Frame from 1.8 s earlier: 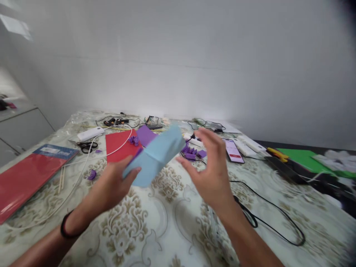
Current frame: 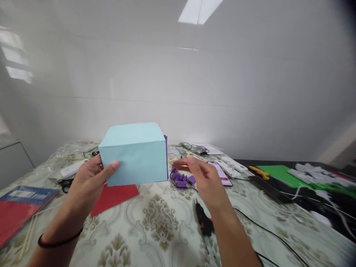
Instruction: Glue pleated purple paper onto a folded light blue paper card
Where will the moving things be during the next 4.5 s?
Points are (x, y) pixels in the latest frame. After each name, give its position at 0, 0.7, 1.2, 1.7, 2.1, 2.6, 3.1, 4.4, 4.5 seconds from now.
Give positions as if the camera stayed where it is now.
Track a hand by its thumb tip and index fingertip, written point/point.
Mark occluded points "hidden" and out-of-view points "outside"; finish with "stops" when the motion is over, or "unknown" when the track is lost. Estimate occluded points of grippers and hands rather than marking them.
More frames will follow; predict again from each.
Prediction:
light blue card with pleated purple paper: (135, 155) (147, 166) (147, 170) (150, 175) (153, 184) (153, 186) (154, 187) (144, 187) (140, 178)
left hand: (120, 160)/(122, 150) (132, 167)/(135, 161) (137, 176)/(137, 163) (140, 176)/(141, 166) (136, 183)/(136, 187) (125, 167)/(132, 160) (138, 171)/(136, 163) (118, 161)/(114, 165) (117, 161)/(113, 164)
right hand: (181, 159)/(174, 162) (170, 169)/(169, 159) (168, 169)/(166, 163) (163, 175)/(160, 165) (183, 163)/(166, 157) (169, 165)/(172, 148) (167, 165)/(170, 148) (166, 161)/(168, 167) (167, 160)/(169, 166)

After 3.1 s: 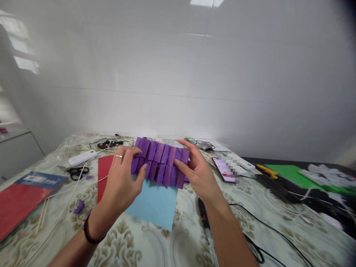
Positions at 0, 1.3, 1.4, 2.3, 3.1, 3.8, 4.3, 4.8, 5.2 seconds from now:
light blue card with pleated purple paper: (159, 178) (148, 178) (145, 170) (144, 187) (139, 227) (140, 228) (140, 229) (137, 251) outside
left hand: (143, 162)/(141, 154) (123, 152)/(119, 156) (122, 152)/(118, 155) (120, 158)/(119, 162) (134, 215)/(140, 215) (120, 209)/(128, 213) (125, 221)/(127, 218) (126, 250)/(126, 237) outside
right hand: (173, 158)/(176, 141) (171, 154)/(173, 161) (172, 153)/(174, 160) (173, 163)/(171, 167) (145, 221)/(143, 215) (164, 211)/(150, 193) (170, 210)/(156, 206) (167, 234)/(158, 232) outside

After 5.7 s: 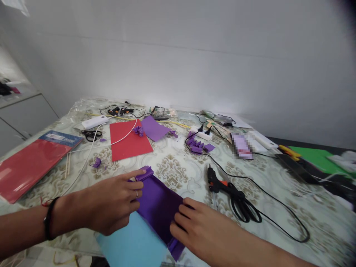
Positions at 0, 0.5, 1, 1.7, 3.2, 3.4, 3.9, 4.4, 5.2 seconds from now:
light blue card with pleated purple paper: (147, 219) (159, 202) (160, 204) (156, 209) (151, 211) (151, 211) (150, 211) (150, 210) (150, 213)
left hand: (133, 210)/(130, 213) (141, 206)/(135, 206) (144, 202)/(139, 207) (156, 190)/(163, 185) (165, 179)/(164, 180) (163, 177)/(164, 179) (162, 188)/(167, 192) (156, 183)/(162, 189) (150, 184)/(156, 190)
right hand: (176, 229)/(177, 231) (203, 222)/(188, 213) (193, 194)/(181, 196) (172, 201)/(168, 192) (178, 219)/(167, 218) (175, 222)/(168, 219) (174, 212)/(166, 208) (169, 183)/(173, 192) (176, 181)/(181, 195)

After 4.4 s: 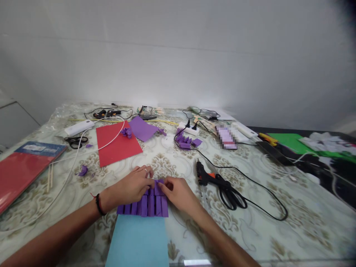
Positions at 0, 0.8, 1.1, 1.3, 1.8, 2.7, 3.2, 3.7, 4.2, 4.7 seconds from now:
light blue card with pleated purple paper: (142, 214) (141, 217) (140, 218) (140, 219) (141, 219) (144, 214) (142, 219) (140, 220) stops
left hand: (146, 185)/(153, 191) (139, 188)/(145, 192) (154, 196)/(152, 196) (155, 196)/(159, 190) (153, 195)/(161, 192) (149, 185)/(151, 180) (156, 195)/(153, 197) (154, 199)/(153, 196) (155, 196)/(157, 195) (154, 193)/(153, 196)
right hand: (159, 183)/(164, 191) (165, 181)/(171, 194) (157, 189)/(163, 194) (156, 189)/(160, 194) (156, 194)/(161, 195) (169, 187)/(173, 193) (169, 191)/(173, 195) (168, 191)/(170, 196) (161, 190)/(165, 200) (160, 191)/(164, 201)

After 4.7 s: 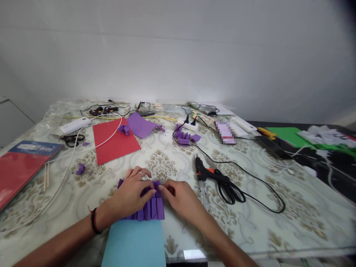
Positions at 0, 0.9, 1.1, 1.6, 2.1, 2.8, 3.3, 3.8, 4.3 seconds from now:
light blue card with pleated purple paper: (137, 218) (135, 217) (135, 217) (134, 216) (133, 217) (150, 207) (150, 208) (148, 206) (145, 206)
left hand: (152, 190)/(152, 193) (155, 218)/(161, 211) (156, 216)/(156, 212) (144, 205)/(147, 205) (145, 204)/(148, 205) (142, 200)/(146, 179) (148, 200)/(151, 193) (145, 192)/(146, 187) (143, 195)/(145, 188)
right hand: (159, 187)/(163, 198) (159, 207)/(161, 217) (160, 209)/(160, 216) (169, 213)/(169, 214) (166, 212)/(166, 214) (169, 190)/(169, 194) (157, 190)/(156, 194) (156, 189)/(158, 197) (153, 194)/(156, 201)

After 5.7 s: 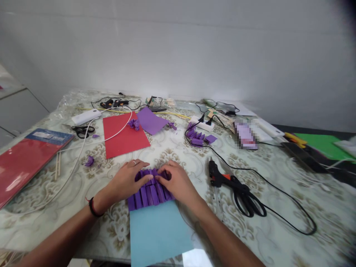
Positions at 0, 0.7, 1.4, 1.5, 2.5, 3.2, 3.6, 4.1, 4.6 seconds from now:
left hand: (150, 177)/(150, 167) (140, 172)/(137, 169) (133, 179)/(135, 175) (132, 179)/(136, 174) (133, 180)/(136, 172) (130, 175)/(136, 180) (132, 174)/(139, 181) (138, 181)/(139, 183) (138, 179)/(136, 185)
right hand: (157, 176)/(157, 176) (171, 237)/(167, 233) (137, 186)/(140, 189) (138, 185)/(141, 189) (143, 181)/(147, 187) (148, 179)/(139, 182) (147, 180)/(140, 183) (145, 179)/(141, 180) (145, 177)/(142, 179)

